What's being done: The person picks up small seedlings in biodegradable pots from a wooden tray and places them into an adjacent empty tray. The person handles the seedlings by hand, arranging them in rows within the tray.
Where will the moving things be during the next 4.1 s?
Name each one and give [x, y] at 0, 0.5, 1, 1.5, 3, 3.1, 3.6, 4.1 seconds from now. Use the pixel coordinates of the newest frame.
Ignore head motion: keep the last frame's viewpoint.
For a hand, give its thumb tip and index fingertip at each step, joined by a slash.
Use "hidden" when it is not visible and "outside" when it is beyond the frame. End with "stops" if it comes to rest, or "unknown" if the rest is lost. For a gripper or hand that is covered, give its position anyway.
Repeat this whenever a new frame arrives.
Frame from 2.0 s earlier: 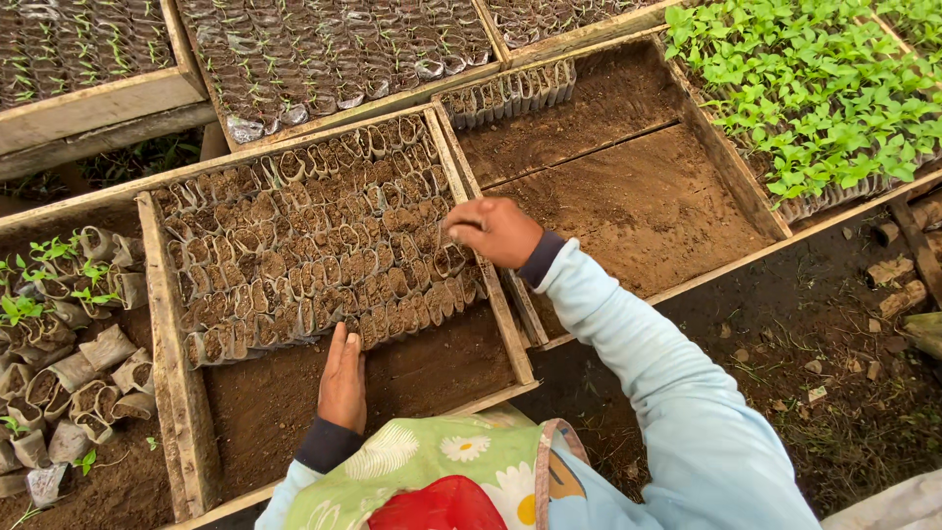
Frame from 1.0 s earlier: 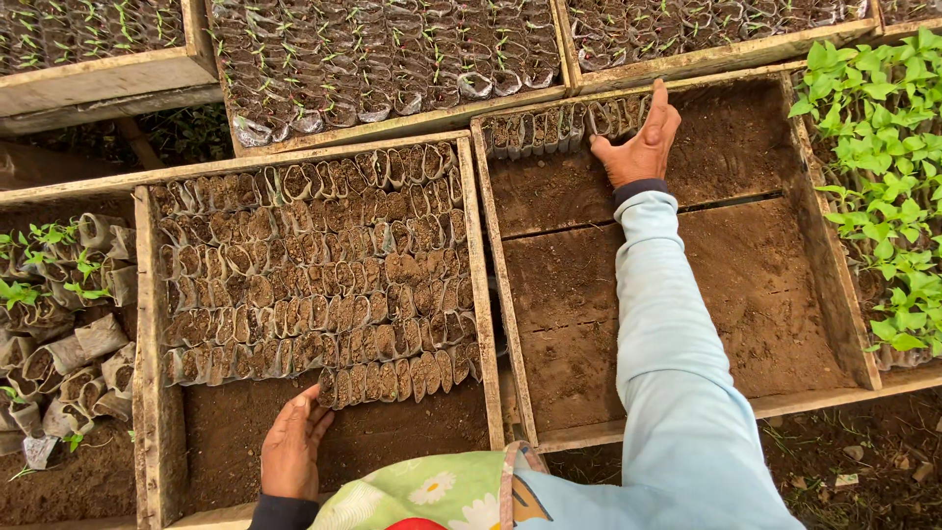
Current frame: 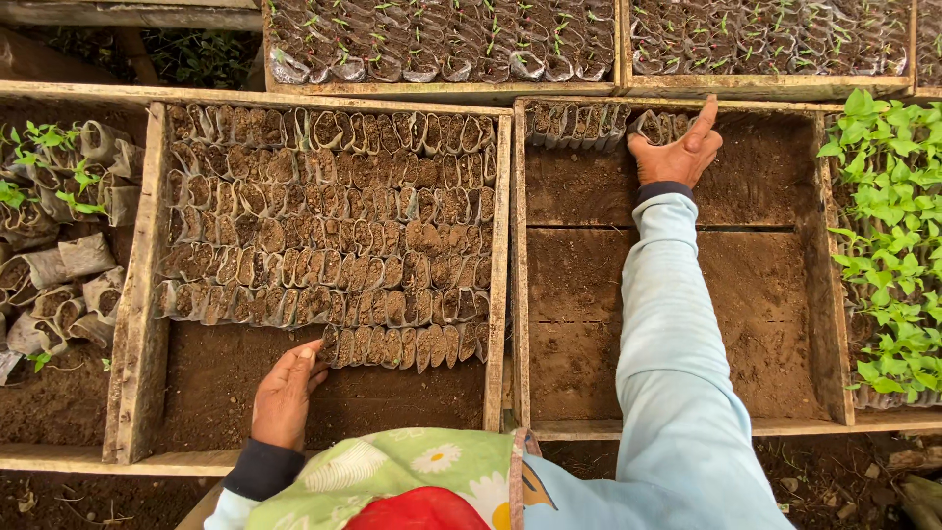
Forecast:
bunch of soil-filled pots: [662, 128] [636, 215] [268, 408] [271, 354] [278, 332] stops
left hand: [306, 354]/[320, 343] [321, 339]/[335, 333] [232, 336]/[273, 328] [193, 380]/[230, 349] [226, 350]/[243, 317] [227, 349]/[242, 317] [215, 356]/[222, 332] [215, 355]/[221, 335]
right hand: [636, 138]/[716, 99] [591, 233]/[676, 161] [222, 455]/[267, 344] [234, 382]/[282, 318] [310, 356]/[297, 339] [321, 349]/[308, 334] [582, 157]/[634, 123] [569, 144]/[632, 91]

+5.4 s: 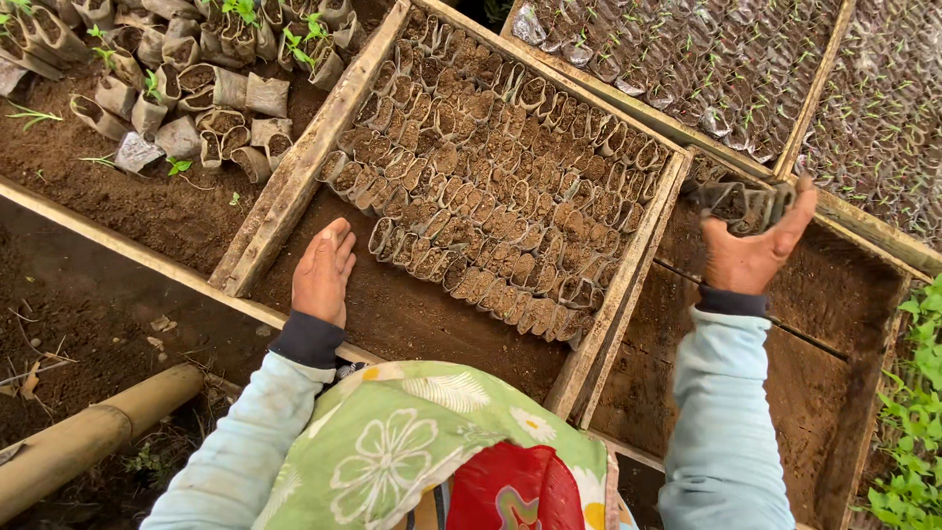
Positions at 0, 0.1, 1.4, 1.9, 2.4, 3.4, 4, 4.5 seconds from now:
bunch of soil-filled pots: [740, 203] [710, 209] [336, 210] stops
small bunch of grey soil pots: [704, 176] [704, 176] [704, 176] [704, 176] [704, 176] [696, 176] [693, 193] [703, 222]
left hand: [326, 235]/[342, 221] [321, 233]/[338, 217] [287, 224]/[304, 193] [235, 205]/[271, 170] [281, 235]/[318, 230] [415, 300]/[428, 288] [437, 319]/[445, 322] [484, 315]/[492, 318]
right hand: [711, 214]/[808, 177] [673, 219]/[767, 172] [336, 232]/[358, 182] [280, 267]/[275, 244] [342, 289]/[335, 280] [702, 176]/[719, 186] [700, 171]/[729, 179] [718, 225]/[711, 226]

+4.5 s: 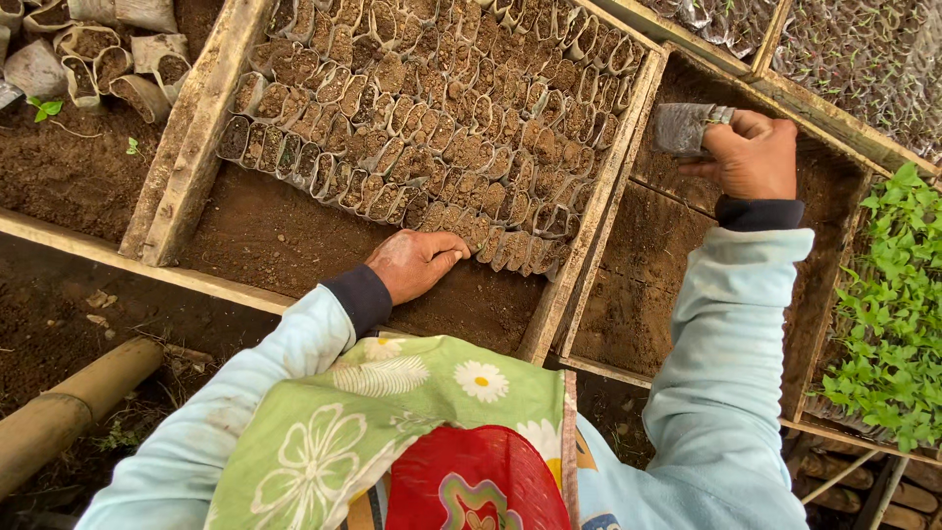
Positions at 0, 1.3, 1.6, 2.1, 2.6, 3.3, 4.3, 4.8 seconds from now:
small bunch of grey soil pots: [689, 130] [267, 219] [268, 202] [258, 193] [259, 187] hidden hidden hidden
soil-filled paper pot: hidden hidden hidden [101, 84] [101, 84] [101, 84] [63, 110] [64, 113]
soil-filled paper pot: hidden hidden hidden hidden hidden [206, 91] [206, 91] [185, 85]
left hand: [458, 255]/[466, 258] outside/[26, 180] outside/[23, 172] [212, 225]/[205, 158] [230, 208]/[221, 109] [114, 211]/[80, 159] [57, 82]/[101, 97] [51, 77]/[119, 84]
right hand: [704, 131]/[697, 133] [283, 223]/[291, 207] [272, 202]/[301, 189] [280, 219]/[286, 208] [271, 226]/[274, 219] [216, 162]/[214, 161] [117, 40]/[110, 36] [149, 45]/[144, 43]

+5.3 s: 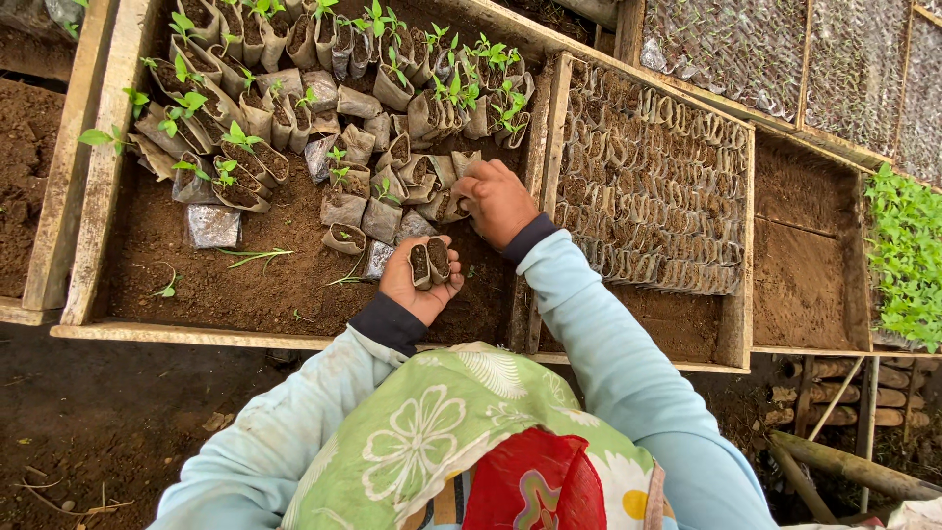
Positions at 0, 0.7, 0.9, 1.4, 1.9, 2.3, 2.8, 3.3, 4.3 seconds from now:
soil-filled paper pot: [419, 265] [422, 268] [426, 274] [446, 272] [470, 285] [587, 298] [573, 288] [579, 288] hidden
soil-filled paper pot: [437, 259] [443, 257] [443, 261] [456, 265] [475, 276] [598, 300] [587, 290] [591, 288] hidden
soil-filled paper pot: [456, 206] [468, 245] [472, 253] [473, 263] [489, 270] [613, 302] [598, 299] hidden hidden
soil-filled paper pot: hidden hidden [513, 219] [513, 219] [513, 219] [513, 219] [513, 219] [513, 219] [428, 260]
left hand: [426, 241]/[449, 239] [427, 238]/[436, 240] [430, 243]/[446, 231] [426, 244]/[442, 243] [455, 238]/[482, 245] [446, 231]/[480, 235] [440, 236]/[471, 238] [426, 239]/[452, 237] [416, 234]/[436, 246]
right hand: [462, 204]/[460, 195] [489, 233]/[479, 238] [480, 250]/[469, 234] [443, 288]/[478, 245] [463, 295]/[491, 248] [577, 304]/[613, 288] [580, 299]/[601, 290] [596, 263]/[600, 256] [494, 245]/[496, 236]

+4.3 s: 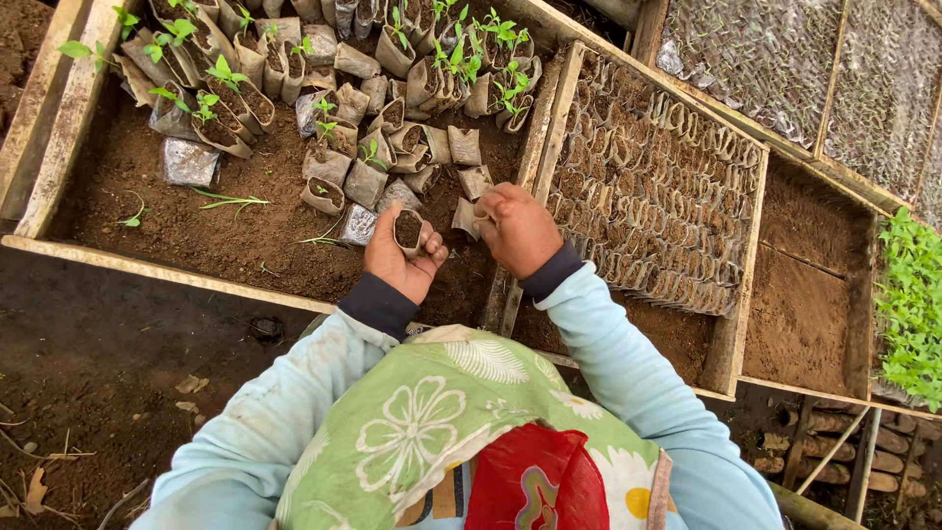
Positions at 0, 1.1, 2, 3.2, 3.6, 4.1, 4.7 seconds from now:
soil-filled paper pot: [408, 230] [412, 250] [399, 245] [443, 260] [414, 263] [356, 248] [386, 252]
soil-filled paper pot: [468, 218] [438, 250] [419, 240] [461, 264] [438, 268] [384, 247] [412, 247]
soil-filled paper pot: [475, 181] [475, 181] [433, 235] [481, 253] [460, 266] [408, 237] [427, 236]
soil-filled paper pot: [464, 144] [462, 149] [472, 185] hidden hidden hidden [450, 248]
left hand: [398, 202]/[417, 217] [410, 215]/[431, 223] [397, 217]/[418, 208] [451, 234]/[473, 223] [427, 242]/[453, 235] [363, 222]/[394, 207] [391, 223]/[420, 210]
right hand: [477, 222]/[480, 213] [468, 149]/[470, 146] [479, 209]/[480, 183] [487, 250]/[493, 218] [481, 215]/[480, 205] [444, 230]/[445, 216] [439, 236]/[449, 217]

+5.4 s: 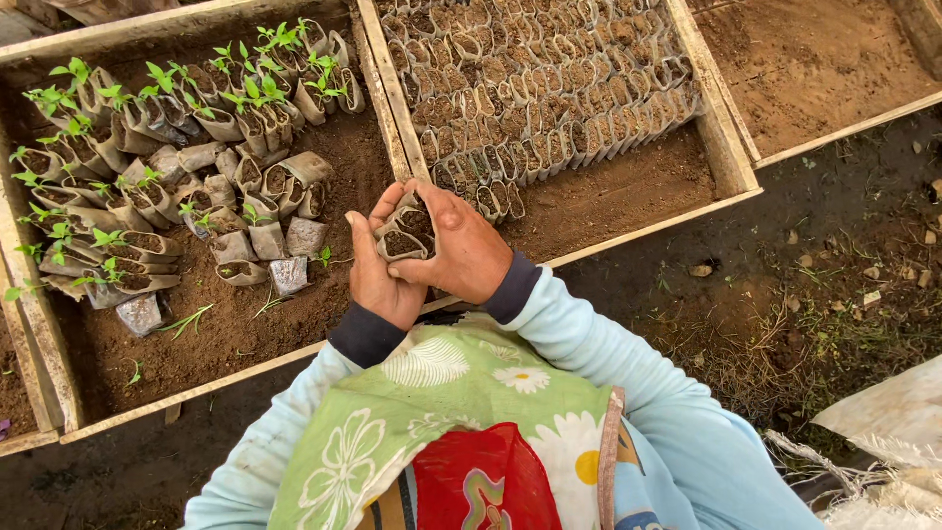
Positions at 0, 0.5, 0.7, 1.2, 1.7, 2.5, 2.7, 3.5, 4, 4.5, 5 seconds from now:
soil-filled paper pot: [397, 246] [546, 198] [530, 193] [525, 196] [525, 196] hidden hidden hidden hidden hidden hidden
soil-filled paper pot: [406, 233] [559, 191] [545, 186] [542, 189] [542, 189] hidden hidden hidden hidden hidden hidden
soil-filled paper pot: [412, 221] [568, 186] [556, 182] [550, 186] [557, 177] hidden hidden hidden hidden hidden hidden
soil-filled paper pot: [417, 209] [576, 180] hidden hidden hidden hidden hidden hidden hidden hidden hidden
soil-filled paper pot: hidden hidden hidden [302, 172] [302, 172] [310, 165] [295, 190] [286, 285] [276, 273] [170, 310] [196, 295]
soil-filled paper pot: hidden hidden hidden hidden hidden hidden [258, 188] [259, 200] [227, 250] [142, 288] [174, 275]
soil-filled paper pot: hidden hidden hidden hidden hidden hidden hidden hidden hidden [159, 261] [192, 249]
soil-filled paper pot: hidden hidden hidden hidden hidden hidden hidden hidden hidden [219, 167] [184, 193]
left hand: [350, 216]/[396, 189] [456, 193]/[486, 179] [445, 196]/[474, 182] [420, 199]/[447, 183] [386, 230]/[408, 209] [288, 287]/[309, 269] [285, 259]/[314, 242] [270, 253]/[278, 257] [235, 254]/[251, 226] [121, 287]/[137, 250] [156, 268]/[171, 244]
right hand: [384, 267]/[404, 177] [541, 207]/[580, 172] [530, 204]/[567, 166] [552, 203]/[555, 170] [543, 203]/[563, 161] [305, 163]/[316, 159] [292, 176]/[301, 182] [263, 182]/[263, 182] [211, 234]/[220, 235] [222, 174]/[207, 143] [179, 196]/[172, 183]

